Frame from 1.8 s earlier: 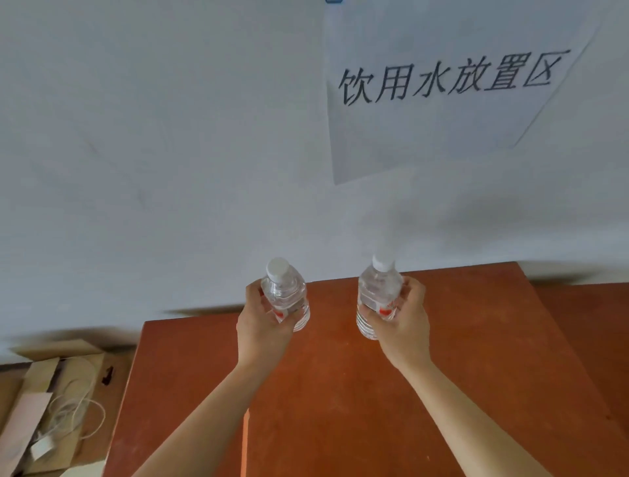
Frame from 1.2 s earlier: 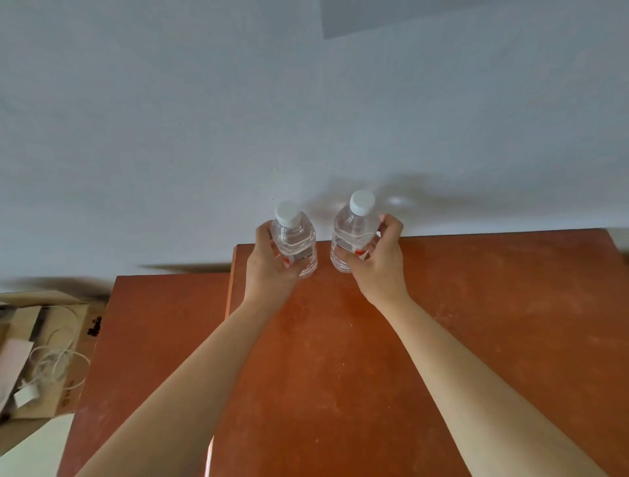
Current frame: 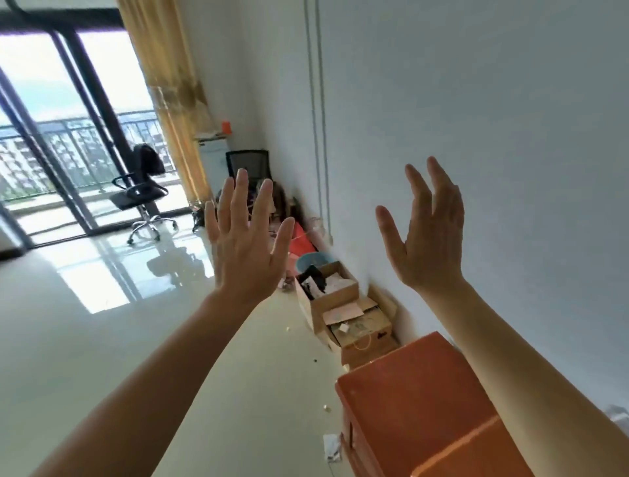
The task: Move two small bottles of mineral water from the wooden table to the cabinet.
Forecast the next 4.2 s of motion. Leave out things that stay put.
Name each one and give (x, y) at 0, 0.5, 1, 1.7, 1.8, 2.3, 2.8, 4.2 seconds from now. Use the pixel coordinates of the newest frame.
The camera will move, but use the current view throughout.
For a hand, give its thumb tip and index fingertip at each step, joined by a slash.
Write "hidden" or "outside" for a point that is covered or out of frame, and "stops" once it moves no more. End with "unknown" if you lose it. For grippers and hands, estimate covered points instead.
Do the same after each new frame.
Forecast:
left hand: (288, 218)/(267, 184) outside outside unknown
right hand: (383, 205)/(412, 168) outside outside outside outside outside outside outside

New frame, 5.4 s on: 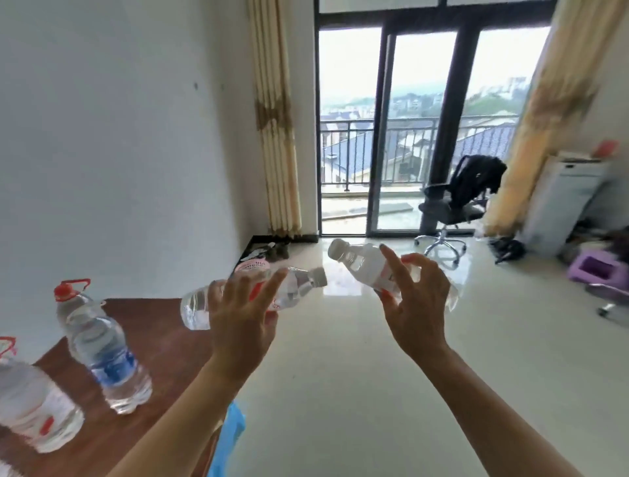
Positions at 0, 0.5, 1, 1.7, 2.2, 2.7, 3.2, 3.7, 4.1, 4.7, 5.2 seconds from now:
small clear water bottle with white cap: (251, 296) (624, 337) outside hidden hidden hidden hidden hidden hidden hidden hidden
small clear water bottle with white cap: (388, 274) outside outside hidden hidden hidden hidden hidden hidden hidden hidden
left hand: (267, 309)/(278, 265) outside outside unknown
right hand: (374, 290)/(387, 243) outside outside unknown

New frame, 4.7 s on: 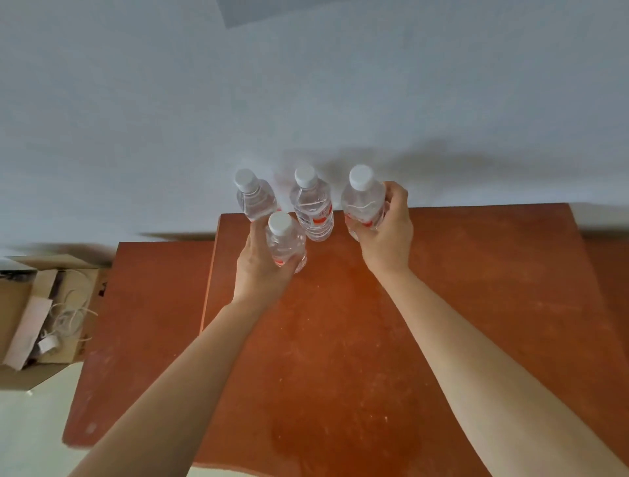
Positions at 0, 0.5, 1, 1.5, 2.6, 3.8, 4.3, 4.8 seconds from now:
small clear water bottle with white cap: (364, 202) (359, 223) stops
left hand: (303, 255)/(273, 221) (290, 260)/(252, 222) outside unknown
right hand: (345, 217)/(378, 188) (349, 238)/(390, 198) outside unknown

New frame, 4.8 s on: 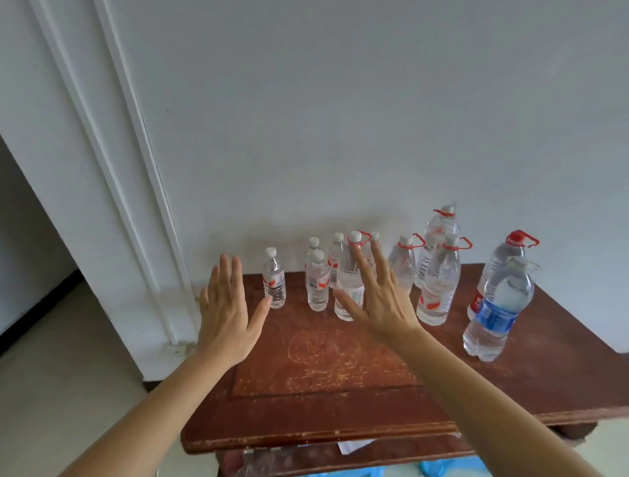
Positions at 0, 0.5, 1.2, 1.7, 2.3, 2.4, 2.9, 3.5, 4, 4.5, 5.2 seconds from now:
small clear water bottle with white cap: (274, 278) (274, 278) (274, 274) (265, 309) (315, 301) (337, 305) outside hidden hidden hidden hidden
small clear water bottle with white cap: (317, 281) (317, 281) (320, 278) (320, 298) (380, 334) (416, 348) hidden hidden hidden hidden hidden
left hand: (267, 296)/(233, 257) (277, 258)/(254, 240) (286, 277)/(260, 264) (278, 312)/(256, 296) (314, 317)/(304, 281) (333, 320)/(325, 280) unknown
right hand: (335, 286)/(356, 239) (302, 267)/(325, 238) (309, 285)/(333, 265) (307, 305)/(330, 281) (370, 352)/(395, 325) (404, 371)/(439, 346) unknown

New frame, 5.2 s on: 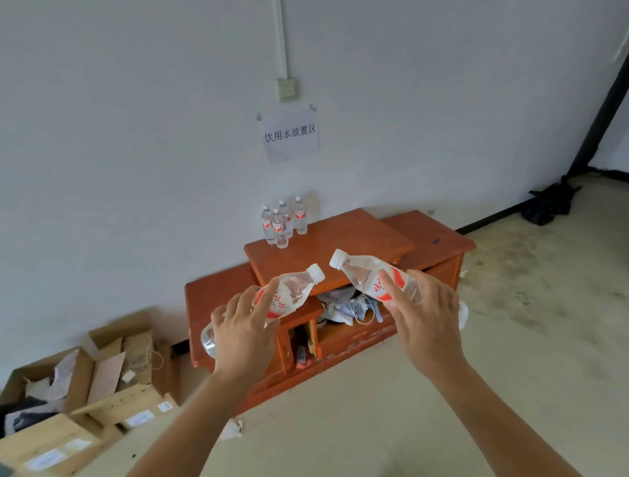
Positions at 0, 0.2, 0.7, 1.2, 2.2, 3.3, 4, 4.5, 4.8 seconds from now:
small clear water bottle with white cap: (267, 307) (288, 240) (282, 199) (274, 196) (272, 227) hidden hidden hidden hidden
small clear water bottle with white cap: (393, 287) (382, 222) (340, 189) (309, 187) (296, 222) hidden hidden hidden hidden
left hand: (275, 327)/(273, 283) (294, 256)/(286, 223) (292, 204)/(269, 193) (283, 199)/(263, 190) (278, 229)/(264, 226) (212, 152)/(189, 139) unknown
right hand: (396, 300)/(391, 268) (381, 237)/(380, 206) (341, 201)/(341, 179) (311, 193)/(319, 182) (295, 228)/(301, 220) (235, 148)/(225, 134) outside unknown

